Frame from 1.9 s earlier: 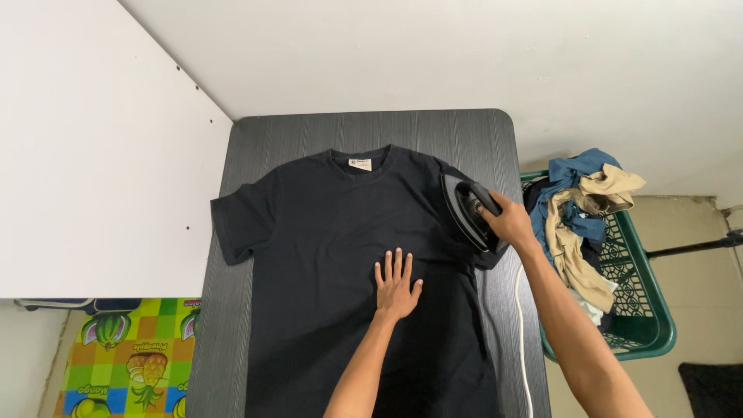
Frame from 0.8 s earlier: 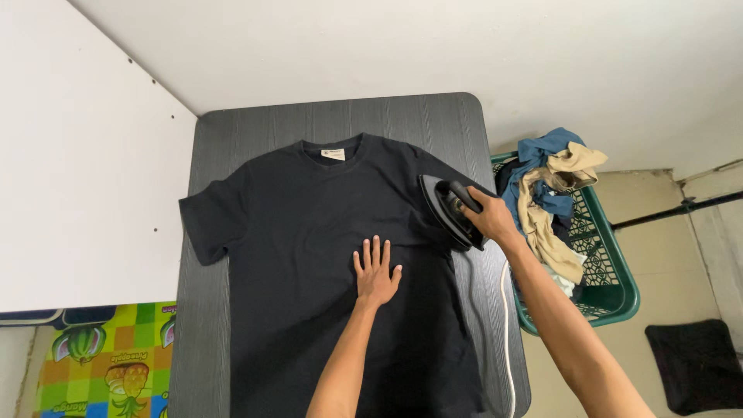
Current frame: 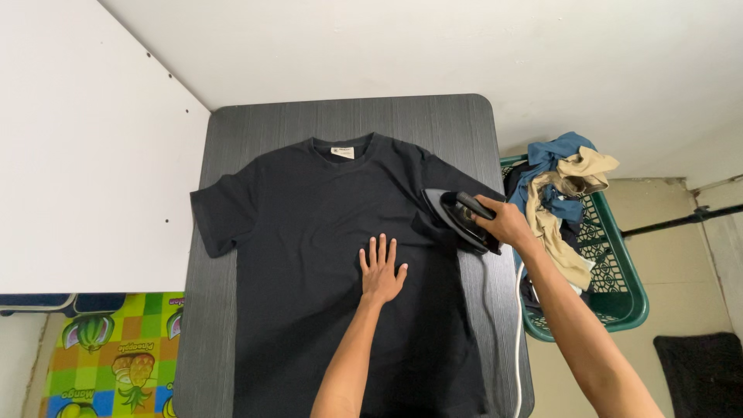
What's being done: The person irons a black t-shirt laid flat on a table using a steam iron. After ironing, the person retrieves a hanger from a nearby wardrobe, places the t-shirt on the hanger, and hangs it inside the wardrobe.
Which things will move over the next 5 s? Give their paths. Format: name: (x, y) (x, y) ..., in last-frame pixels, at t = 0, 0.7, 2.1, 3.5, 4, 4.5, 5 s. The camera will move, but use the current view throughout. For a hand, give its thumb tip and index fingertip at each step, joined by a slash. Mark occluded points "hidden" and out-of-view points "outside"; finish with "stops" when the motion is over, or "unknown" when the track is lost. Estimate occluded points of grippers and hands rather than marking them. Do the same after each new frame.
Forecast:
black steam iron: (462, 219) (459, 206) (461, 196) (448, 191) (441, 181) (436, 168) (429, 171)
left hand: (405, 266)/(392, 239) (405, 266)/(392, 240) (406, 265)/(393, 239) (397, 236)/(384, 215) stops
right hand: (475, 217)/(477, 197) (470, 203)/(478, 185) (478, 193)/(483, 173) (462, 187)/(467, 170) (453, 177)/(460, 159) (447, 165)/(452, 149) (440, 166)/(445, 149)

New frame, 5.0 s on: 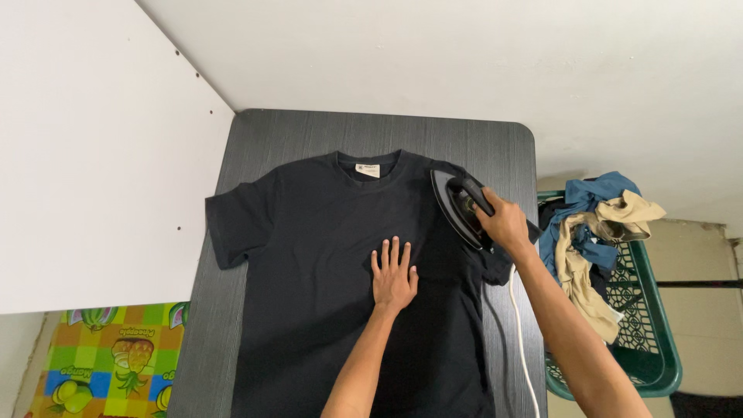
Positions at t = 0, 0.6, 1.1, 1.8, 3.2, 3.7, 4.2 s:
black steam iron: (462, 208) (457, 195) (442, 194) (440, 186) (434, 183) (434, 181) (444, 191)
right hand: (475, 205)/(483, 187) (468, 191)/(476, 178) (461, 194)/(461, 174) (446, 178)/(460, 168) (438, 177)/(450, 165) (438, 175)/(451, 169) (451, 184)/(464, 171)

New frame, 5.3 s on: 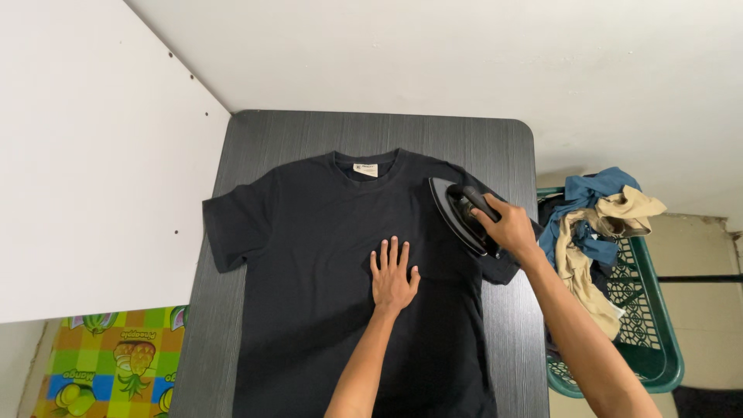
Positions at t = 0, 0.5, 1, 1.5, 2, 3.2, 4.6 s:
black steam iron: (463, 216) (475, 208) (486, 218) (490, 233) (490, 245) (498, 276) (517, 290)
left hand: (415, 267)/(405, 242) (415, 268)/(405, 243) (415, 269)/(405, 244) (415, 272)/(405, 246) (415, 270)/(404, 244) (434, 321)/(427, 292) (430, 339)/(423, 311)
right hand: (476, 212)/(484, 195) (483, 204)/(497, 192) (493, 214)/(509, 201) (495, 230)/(508, 221) (500, 242)/(509, 224) (506, 278)/(523, 264) (522, 287)/(539, 280)

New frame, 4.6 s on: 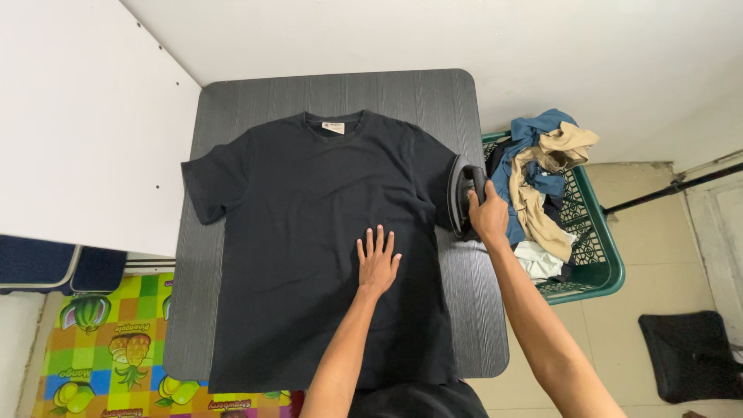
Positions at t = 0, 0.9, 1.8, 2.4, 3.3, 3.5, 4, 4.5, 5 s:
black steam iron: (467, 197) (457, 206) (466, 198) (451, 199) (442, 193) (440, 199) (442, 189) (442, 186) (434, 178)
right hand: (470, 193)/(484, 186) (463, 203)/(476, 184) (472, 191)/(485, 190) (456, 195)/(471, 180) (449, 189)/(466, 176) (446, 196)/(459, 180) (450, 185)/(466, 172) (445, 178)/(461, 165) (437, 172)/(449, 160)

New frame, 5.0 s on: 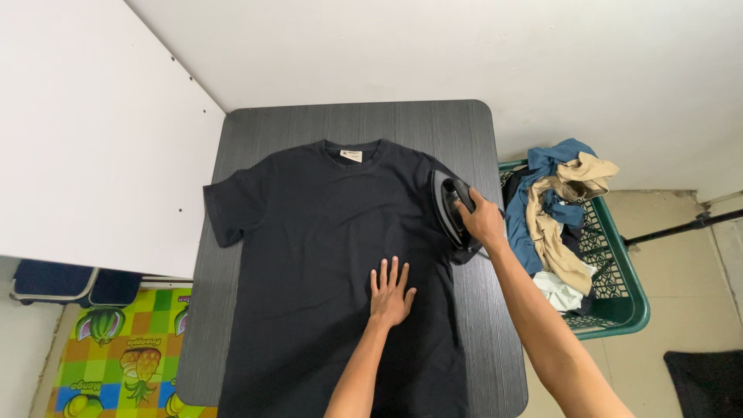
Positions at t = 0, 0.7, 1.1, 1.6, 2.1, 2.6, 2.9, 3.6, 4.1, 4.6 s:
black steam iron: (454, 210) (445, 206) (451, 201) (464, 219) (468, 259) (455, 288) (457, 302) (461, 317) (481, 311) (492, 311)
left hand: (414, 289)/(405, 264) (413, 289)/(404, 263) (412, 288)/(404, 263) (414, 294)/(407, 266) (401, 325)/(393, 301) (400, 358)/(390, 332) (400, 369)/(392, 341) (386, 399)/(375, 368) (392, 402)/(376, 369) (396, 399)/(378, 366)
right hand: (457, 204)/(469, 193) (448, 202)/(459, 191) (455, 196)/(471, 186) (471, 225)/(483, 218) (478, 255)/(481, 262) (464, 287)/(466, 294) (463, 301)/(465, 307) (468, 314)/(468, 322) (495, 323)/(488, 315) (500, 322)/(496, 314)

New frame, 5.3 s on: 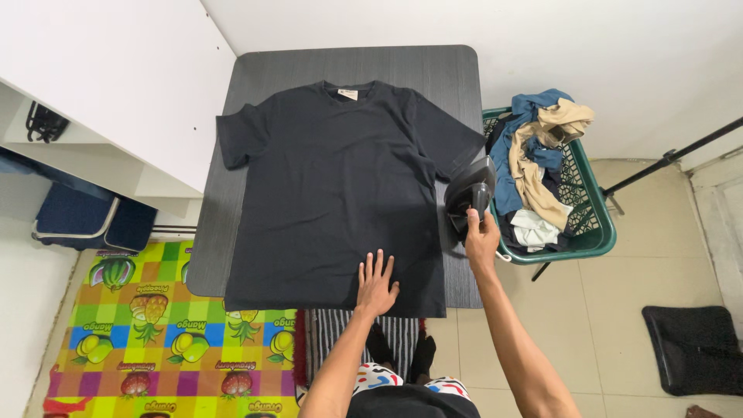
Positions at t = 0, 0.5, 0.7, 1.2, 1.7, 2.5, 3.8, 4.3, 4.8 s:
left hand: (397, 285)/(390, 257) (399, 282)/(391, 255) (397, 282)/(391, 254) (397, 283)/(390, 254) (398, 281)/(390, 253) (348, 310)/(342, 298) (144, 349)/(148, 346) (93, 306)/(98, 305) (37, 278)/(45, 277)
right hand: (473, 211)/(470, 212) (470, 224)/(468, 221) (470, 224)/(468, 222) (463, 229)/(466, 225) (458, 233)/(473, 228) (382, 272)/(384, 268) (170, 284)/(168, 281) (115, 249)/(117, 250) (68, 233)/(69, 233)

